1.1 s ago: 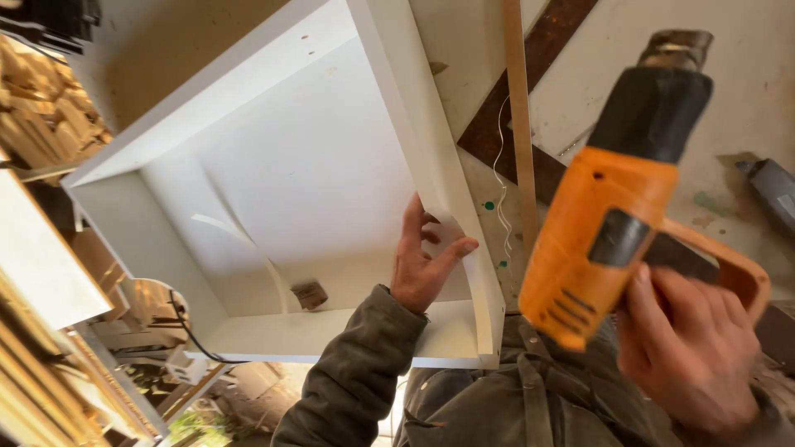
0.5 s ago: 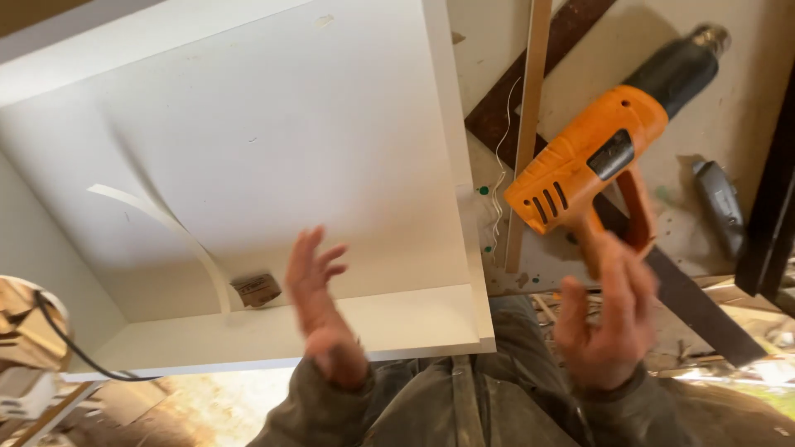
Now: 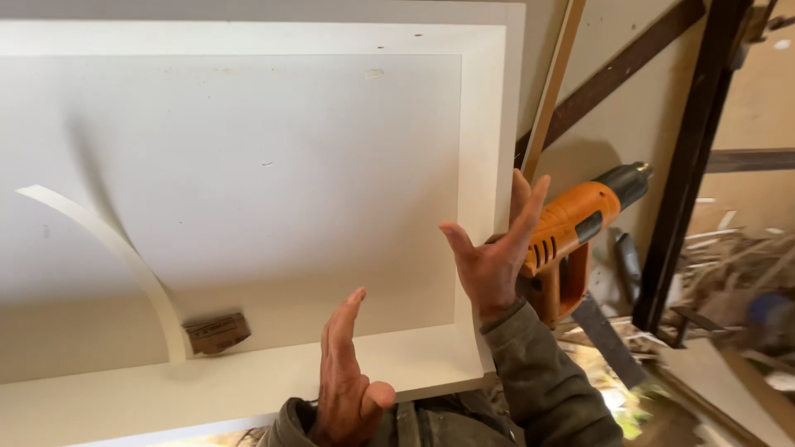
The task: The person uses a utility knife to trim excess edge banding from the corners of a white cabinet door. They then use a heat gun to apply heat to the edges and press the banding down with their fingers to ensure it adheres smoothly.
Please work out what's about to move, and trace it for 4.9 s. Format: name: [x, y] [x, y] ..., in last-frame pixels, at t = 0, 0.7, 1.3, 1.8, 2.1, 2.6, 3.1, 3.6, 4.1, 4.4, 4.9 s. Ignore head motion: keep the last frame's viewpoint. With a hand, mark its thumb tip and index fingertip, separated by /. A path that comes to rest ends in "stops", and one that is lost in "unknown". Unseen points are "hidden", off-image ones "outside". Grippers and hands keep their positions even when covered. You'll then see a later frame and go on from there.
orange and black heat gun: [574, 221] [574, 221] [574, 221] [574, 221] [574, 221] [574, 221] [574, 221] [574, 221] [589, 200] [724, 246] outside
left hand: [388, 393]/[350, 297] [379, 356]/[343, 275] [457, 393]/[418, 357] [460, 402]/[426, 345] [461, 395]/[427, 344] [463, 388]/[419, 355] [464, 390]/[419, 354] [446, 400]/[412, 354] [451, 399]/[426, 375] [449, 432]/[427, 401] [419, 446]/[401, 414]
right hand: [443, 229]/[542, 179] [482, 181]/[560, 132] [463, 272]/[463, 258] [485, 226]/[479, 224] [504, 226]/[490, 240] [474, 270]/[471, 264] [470, 272]/[470, 255] [485, 274]/[486, 271] [521, 268]/[562, 226] [662, 333]/[678, 296] outside

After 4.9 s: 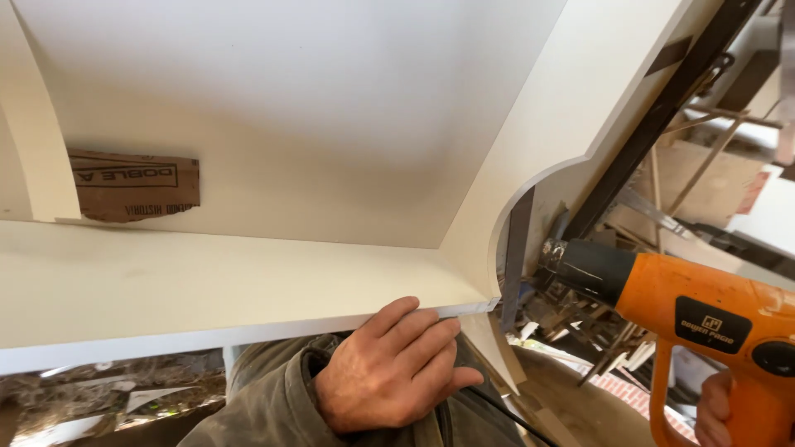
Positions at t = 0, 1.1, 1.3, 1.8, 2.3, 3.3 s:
orange and black heat gun: [702, 313] [700, 217] [703, 214] [683, 218] [674, 227] [676, 232]
left hand: [473, 378]/[450, 341] [461, 372]/[426, 340] [458, 379]/[430, 341] [405, 427]/[396, 396] outside/[363, 405] outside/[391, 424]
right hand: [765, 410]/[721, 412] [781, 240]/[743, 220] [770, 241]/[743, 230] [749, 248]/[729, 216] [727, 257]/[715, 241] [724, 267]/[717, 249]

